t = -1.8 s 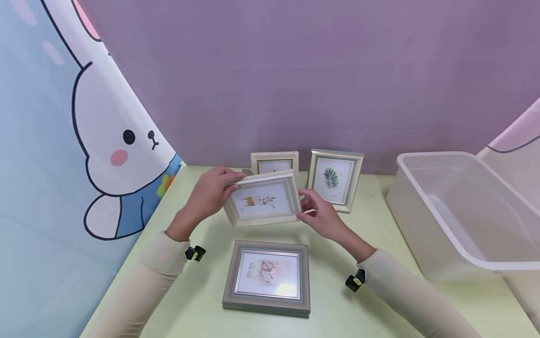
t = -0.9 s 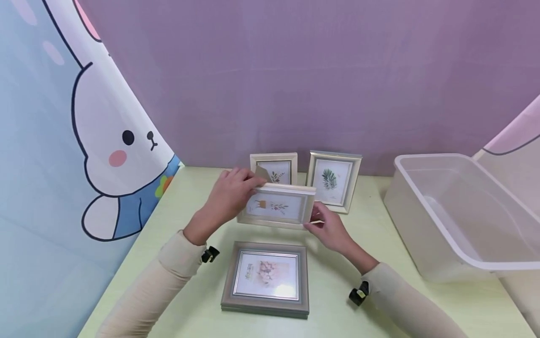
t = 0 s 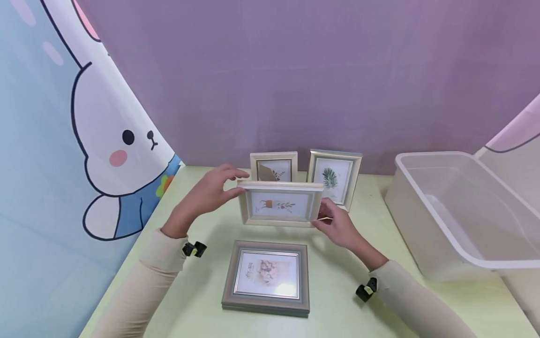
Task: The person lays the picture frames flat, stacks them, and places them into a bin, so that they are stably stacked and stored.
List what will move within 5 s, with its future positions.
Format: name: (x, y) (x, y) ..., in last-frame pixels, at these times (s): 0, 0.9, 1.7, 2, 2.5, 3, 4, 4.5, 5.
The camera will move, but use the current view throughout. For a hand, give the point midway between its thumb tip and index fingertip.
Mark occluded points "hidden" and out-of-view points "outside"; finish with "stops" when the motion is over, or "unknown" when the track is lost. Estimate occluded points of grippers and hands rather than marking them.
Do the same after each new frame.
beige picture frame with white inner trim and plant print: (279, 204) (281, 203) (278, 205) (278, 205) (279, 205) (282, 203) (282, 205) (281, 206) (277, 217)
left hand: (244, 185) (247, 175) (245, 173) unknown
right hand: (311, 213) (312, 211) (309, 213) (309, 213) (310, 213) (312, 213) (312, 213) (314, 217) (310, 227)

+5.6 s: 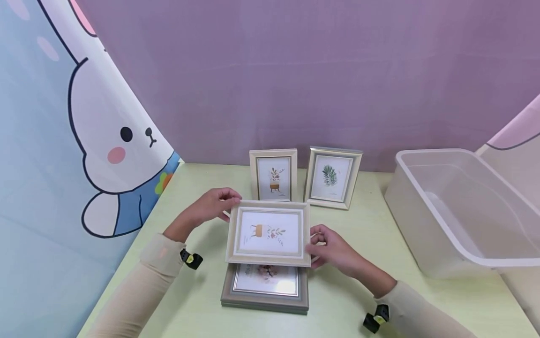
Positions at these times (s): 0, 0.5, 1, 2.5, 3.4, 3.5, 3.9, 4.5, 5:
beige picture frame with white inner trim and plant print: (269, 233) (267, 247) (265, 256) (266, 265) stops
left hand: (239, 202) (239, 214) (238, 225) (239, 233) (238, 237) (239, 236) (238, 236) (239, 231) (239, 206)
right hand: (305, 243) (301, 258) (300, 267) (304, 278) (305, 280) (305, 281) (306, 281) (310, 264) (308, 229)

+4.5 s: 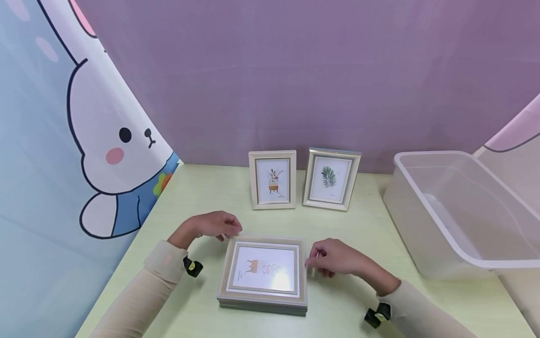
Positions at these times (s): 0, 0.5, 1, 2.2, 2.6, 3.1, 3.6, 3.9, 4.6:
left hand: (238, 232) (238, 208) (239, 188) (251, 190) (253, 191) (253, 191) (252, 189) (250, 186) (249, 182)
right hand: (309, 265) (307, 230) (298, 182) (273, 152) (275, 152) (276, 152) (276, 152) (277, 150) (287, 154)

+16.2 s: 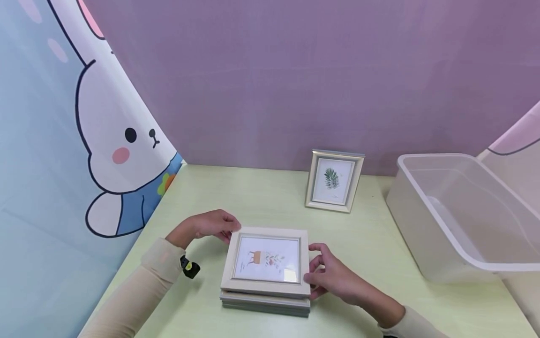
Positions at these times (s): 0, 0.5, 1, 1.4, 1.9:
left hand: (239, 232) (239, 233) (239, 233) (243, 222) (262, 192)
right hand: (303, 263) (303, 266) (304, 264) (307, 255) (317, 225)

